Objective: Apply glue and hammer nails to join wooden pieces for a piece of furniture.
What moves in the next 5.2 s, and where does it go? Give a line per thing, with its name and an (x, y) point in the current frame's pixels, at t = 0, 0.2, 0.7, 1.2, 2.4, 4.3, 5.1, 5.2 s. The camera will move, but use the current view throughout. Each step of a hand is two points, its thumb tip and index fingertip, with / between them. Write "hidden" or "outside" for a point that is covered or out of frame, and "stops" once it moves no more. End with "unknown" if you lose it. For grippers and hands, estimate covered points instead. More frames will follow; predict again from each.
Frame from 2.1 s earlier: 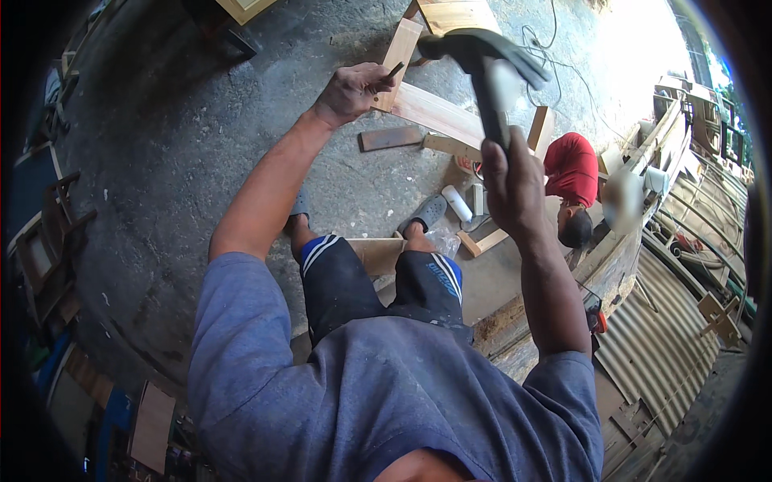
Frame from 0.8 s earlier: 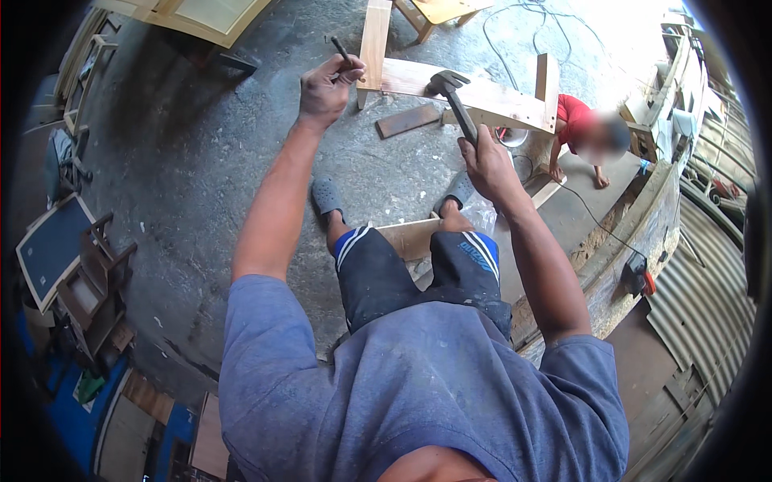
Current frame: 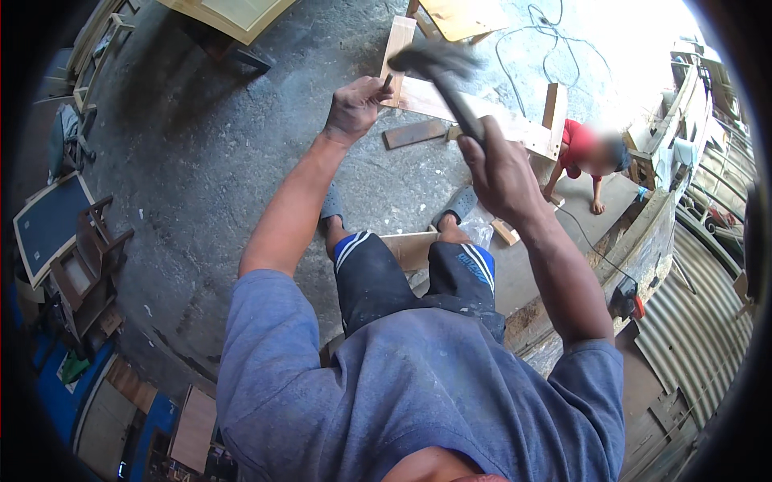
claw hammer: (451, 94) (622, 83) (477, 80) (434, 105) (547, 90) (524, 180) (457, 149) (458, 148)
thin metal nail punch: (387, 82) (389, 85) (391, 81) (394, 84) (474, 119) (501, 229) hidden hidden
large wooden frame with long curved legs: (470, 111) (470, 111) (470, 111) (470, 111) (470, 111) (297, 144) (289, 122) (293, 118)
left hand: (383, 91)/(388, 89) (380, 91)/(386, 89) (387, 89)/(391, 85) (389, 91)/(394, 86) (490, 147)/(480, 142) (359, 142)/(352, 125) (338, 129)/(329, 114) (341, 128)/(330, 113)
right hand: (470, 138)/(483, 137) (524, 130)/(530, 129) (504, 142)/(499, 142) (477, 144)/(482, 149) (495, 113)/(502, 102) (504, 206)/(508, 205) (470, 168)/(471, 162) (469, 168)/(471, 161)

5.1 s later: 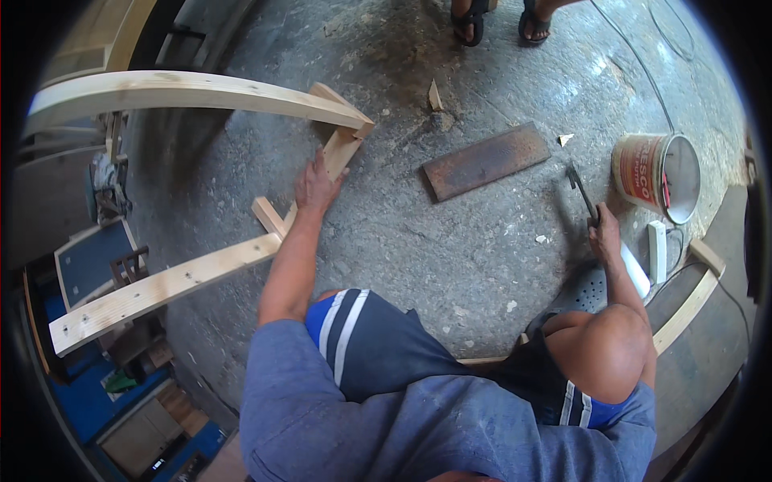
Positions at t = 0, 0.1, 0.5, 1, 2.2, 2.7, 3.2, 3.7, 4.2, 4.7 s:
claw hammer: (585, 196) (585, 194) (579, 198) (569, 198) (561, 208) (564, 216) stops
large wooden frame with long curved legs: (271, 169) (280, 162) (291, 167) (284, 161) (294, 218) (339, 179) stops
white glue bottle: (635, 272) (635, 272) (635, 272) (635, 272) (635, 272) (626, 269) (667, 231) hidden hidden (616, 239)
left hand: (343, 172)/(320, 146) (349, 169)/(323, 145) (353, 166)/(328, 149) (352, 166)/(329, 146) (357, 184)/(333, 168) (355, 222)/(347, 207) (285, 174)/(246, 142) (169, 32)/(141, 37) (183, 27)/(169, 30) (167, 91)/(140, 94)
right hand: (596, 223)/(598, 212) (594, 224)/(596, 209) (585, 227)/(589, 205) (578, 226)/(583, 203) (571, 215)/(585, 196) (628, 270)/(639, 241) (649, 242)/(668, 208) unknown

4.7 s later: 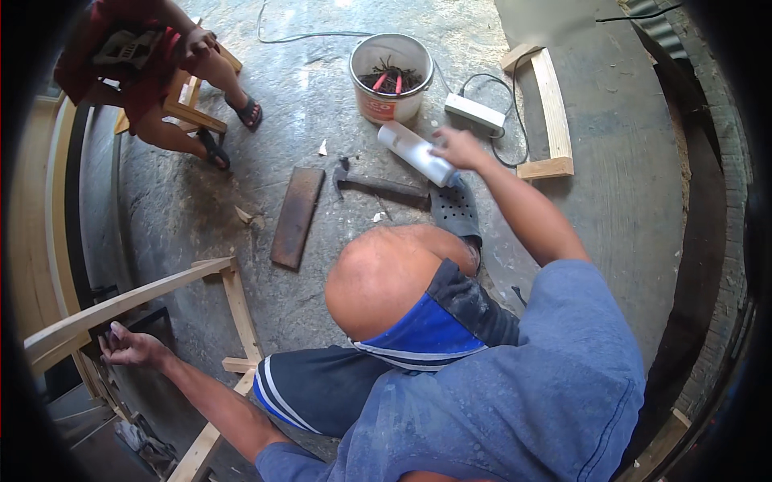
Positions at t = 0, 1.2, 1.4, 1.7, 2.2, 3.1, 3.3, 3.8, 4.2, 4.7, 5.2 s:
short curved wooden rail with two end blocks: (551, 108) (553, 64) (286, 210) (293, 237) (313, 214) (299, 225) stops
clear plastic bag: (490, 275) (490, 275) (490, 275) hidden hidden (524, 245) (531, 219) (524, 221) (538, 214) (564, 193) (554, 180)
left hand: (113, 319)/(104, 329) (194, 285)/(174, 268) (187, 325)/(153, 301) (303, 270)/(271, 232) (318, 248)/(297, 242) (342, 224)/(337, 204) (339, 222)/(332, 202) (308, 238)/(287, 220) (303, 241)/(279, 218) (310, 250)/(287, 226) (307, 253)/(286, 227)
right hand: (432, 148)/(440, 128) (585, 151)/(573, 113) (412, 161)/(368, 145) (314, 204)/(286, 215) (374, 180)/(364, 164) (530, 297)/(530, 297) (532, 243)/(532, 233) (499, 224)/(495, 209) (508, 232)/(508, 219) (530, 202)/(529, 190) (540, 195)/(539, 192)

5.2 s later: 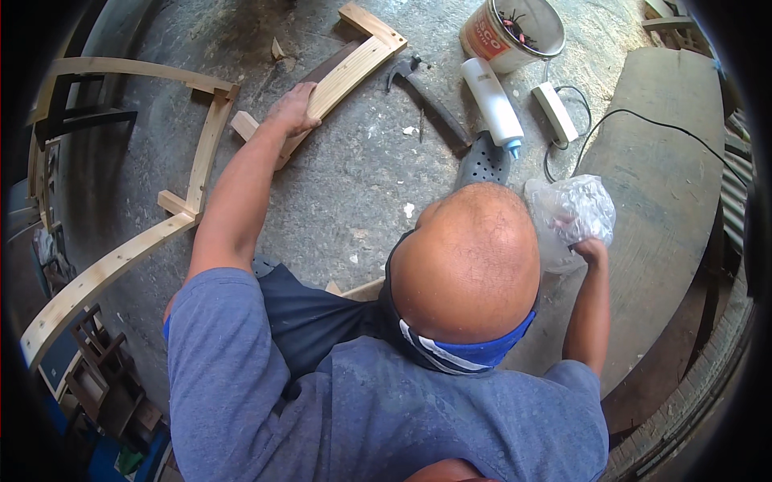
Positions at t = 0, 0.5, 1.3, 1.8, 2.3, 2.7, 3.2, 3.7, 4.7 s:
clear plastic bag: (569, 219) (552, 213) stops
bunch of nails: hidden (638, 267) (379, 74) (368, 82) (357, 75) (363, 72) (363, 72) (346, 100) (269, 160)
left hand: (317, 120)/(314, 83) (385, 93)/(386, 72) (351, 56)/(372, 49) (366, 68)/(362, 63) (350, 70)/(356, 68) (356, 66)/(359, 68) (355, 61)/(363, 64) (331, 79)/(343, 77) (264, 158)/(259, 163)
right hand: (563, 221)/(562, 218) (622, 280)/(612, 285) (381, 66)/(366, 53) (422, 42)/(413, 36) (403, 26)/(411, 25) (398, 35)/(403, 32) (373, 75)/(370, 60) (413, 26)/(419, 27) (429, 109)/(431, 104)

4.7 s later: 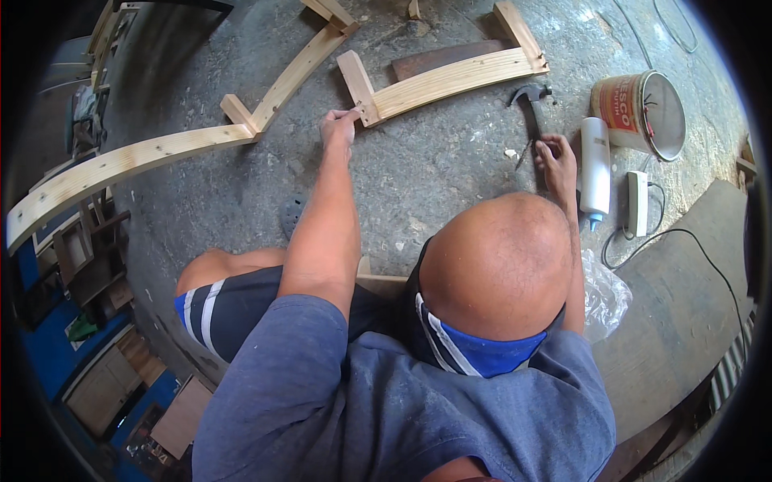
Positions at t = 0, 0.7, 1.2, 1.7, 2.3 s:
left hand: (355, 108)/(346, 110) (351, 99)/(345, 99) (351, 106)/(344, 107) (357, 114)/(349, 116) (341, 120)/(342, 124)
right hand: (538, 144)/(541, 139) (544, 197)/(548, 195) (543, 196)/(547, 193) stops

